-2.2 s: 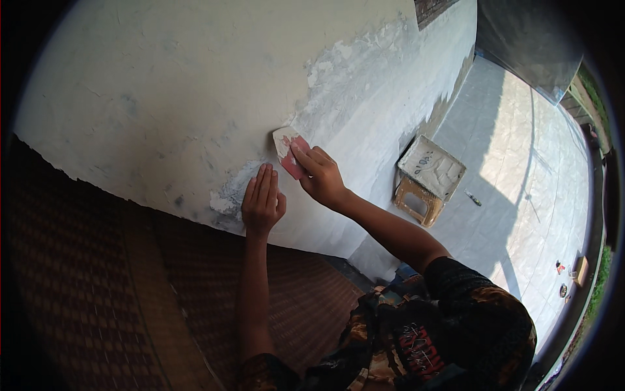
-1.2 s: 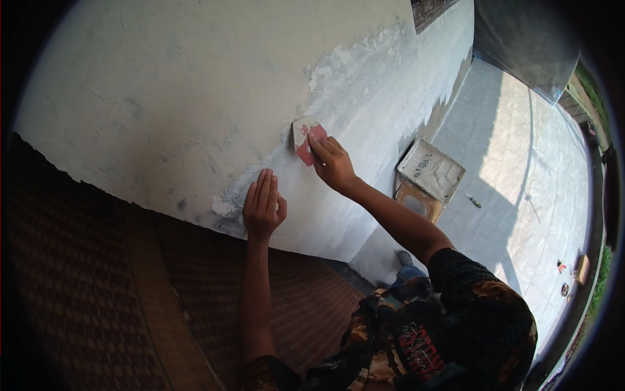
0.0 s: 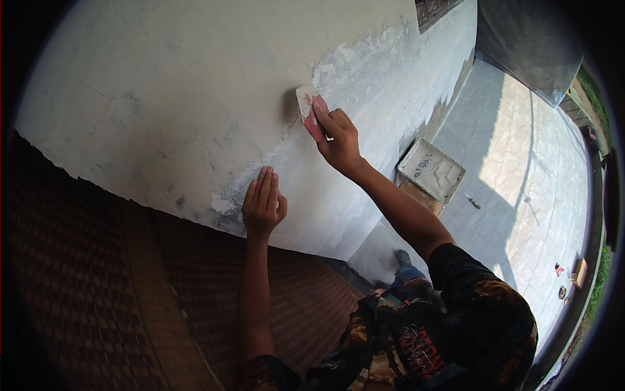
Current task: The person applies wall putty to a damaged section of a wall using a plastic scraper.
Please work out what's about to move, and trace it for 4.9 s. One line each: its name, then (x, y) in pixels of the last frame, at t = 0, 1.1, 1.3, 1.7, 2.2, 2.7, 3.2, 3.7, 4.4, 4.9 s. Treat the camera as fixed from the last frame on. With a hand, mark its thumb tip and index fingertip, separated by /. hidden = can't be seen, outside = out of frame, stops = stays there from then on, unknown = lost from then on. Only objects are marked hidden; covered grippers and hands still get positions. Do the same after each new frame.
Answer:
red plastic putty scraper: (311, 111) (318, 96) (308, 110) (304, 91) (300, 96) (306, 87) (306, 89) (299, 98) (308, 130) (306, 134)
right hand: (321, 132)/(313, 105) (324, 118)/(314, 93) (317, 128)/(308, 106) (315, 114)/(306, 87) (312, 120)/(302, 95) (318, 106)/(308, 84) (315, 113)/(305, 85) (310, 124)/(301, 96) (312, 145)/(306, 119) (311, 148)/(306, 122)

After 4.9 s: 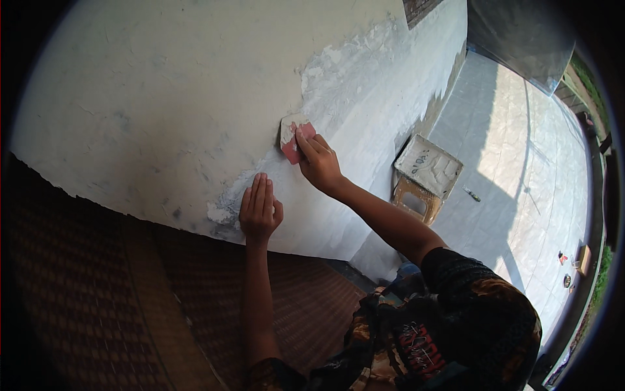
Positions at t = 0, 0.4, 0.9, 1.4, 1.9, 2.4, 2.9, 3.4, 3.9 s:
red plastic putty scraper: (297, 138) (292, 111) (295, 104) (290, 111) (289, 112) (298, 113) (295, 114) (289, 124) (288, 124)
right hand: (303, 152)/(295, 127) (302, 131)/(293, 105) (304, 126)/(297, 100) (299, 131)/(291, 105) (302, 130)/(291, 107) (307, 132)/(298, 107) (301, 136)/(293, 110) (300, 141)/(289, 119) (299, 140)/(283, 121)

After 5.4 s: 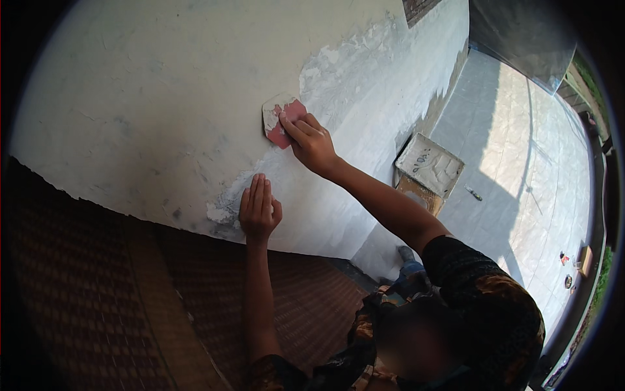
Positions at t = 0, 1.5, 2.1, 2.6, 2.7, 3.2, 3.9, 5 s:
red plastic putty scraper: (283, 119) (294, 116) (297, 145) (302, 144) (303, 145) (316, 166) (398, 138) (413, 186)
left hand: (267, 197)/(266, 180) (267, 197)/(265, 180) (269, 196)/(267, 179) (269, 195)/(266, 178) (268, 195)/(266, 178) (271, 197)/(267, 179) (346, 160)/(340, 140) (409, 184)/(405, 178)
right hand: (296, 138)/(282, 117) (306, 133)/(294, 113) (310, 154)/(299, 134) (312, 155)/(301, 135) (314, 154)/(303, 133) (328, 178)/(320, 161) (401, 143)/(397, 142) (419, 192)/(416, 191)

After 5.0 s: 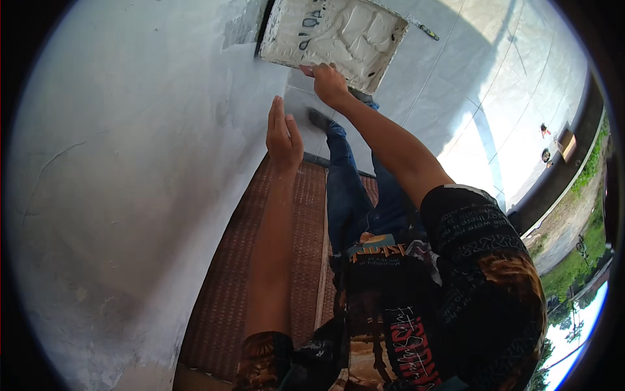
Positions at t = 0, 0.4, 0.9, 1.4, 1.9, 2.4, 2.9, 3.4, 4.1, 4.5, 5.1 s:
red plastic putty scraper: (308, 70) (308, 100) (328, 110) (336, 75) (296, 61) (317, 47) (315, 49) (319, 39) (313, 48) (306, 57) (200, 116)
left hand: (289, 115)/(280, 98) (278, 131)/(270, 114) (290, 125)/(282, 108) (283, 129)/(274, 111) unknown
right hand: (321, 79)/(315, 74) (319, 103)/(316, 95) (328, 112)/(328, 116) (347, 76)/(345, 76) (310, 64)/(305, 60) (324, 52)/(318, 45) (322, 50)/(322, 44) (324, 45)/(324, 42) (317, 51)/(317, 45) (310, 58)/(307, 59) (218, 119)/(199, 103)

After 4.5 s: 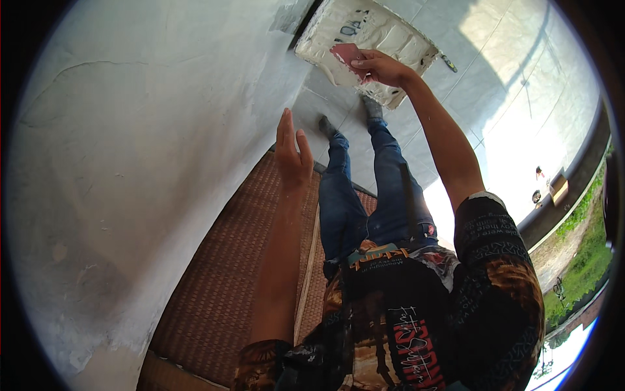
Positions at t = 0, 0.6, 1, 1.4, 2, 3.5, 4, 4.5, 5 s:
red plastic putty scraper: (346, 62) (266, 73) (148, 222) (118, 318) (47, 290) (82, 268) (104, 271) (112, 275) (105, 271)
left hand: (298, 132)/(287, 111) (213, 186)/(172, 167) (167, 283)/(132, 285) (159, 311)/(131, 317) (131, 295)/(109, 294) (134, 286)/(116, 293) (134, 289)/(118, 294) (133, 297)/(119, 299) (134, 296)/(120, 297)
right hand: (350, 63)/(345, 64) (287, 80)/(267, 61) (166, 241)/(137, 199) (138, 321)/(113, 314) (66, 266)/(52, 310) (102, 248)/(77, 287) (118, 256)/(93, 285) (124, 260)/(100, 288) (118, 255)/(94, 287)

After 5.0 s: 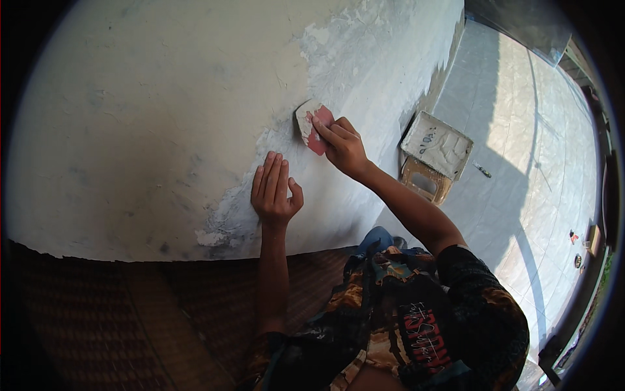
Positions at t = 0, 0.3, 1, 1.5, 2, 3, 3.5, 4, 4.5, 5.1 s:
red plastic putty scraper: (314, 126) (299, 73) (303, 134) (306, 126) (299, 126) (313, 101) (301, 110) (301, 96) (308, 94) (304, 67)
right hand: (322, 134)/(309, 115) (315, 93)/(300, 69) (314, 140)/(301, 119) (316, 133)/(303, 113) (313, 139)/(300, 112) (321, 119)/(308, 97) (315, 126)/(302, 101) (313, 115)/(298, 92) (318, 112)/(308, 86) (313, 97)/(301, 66)

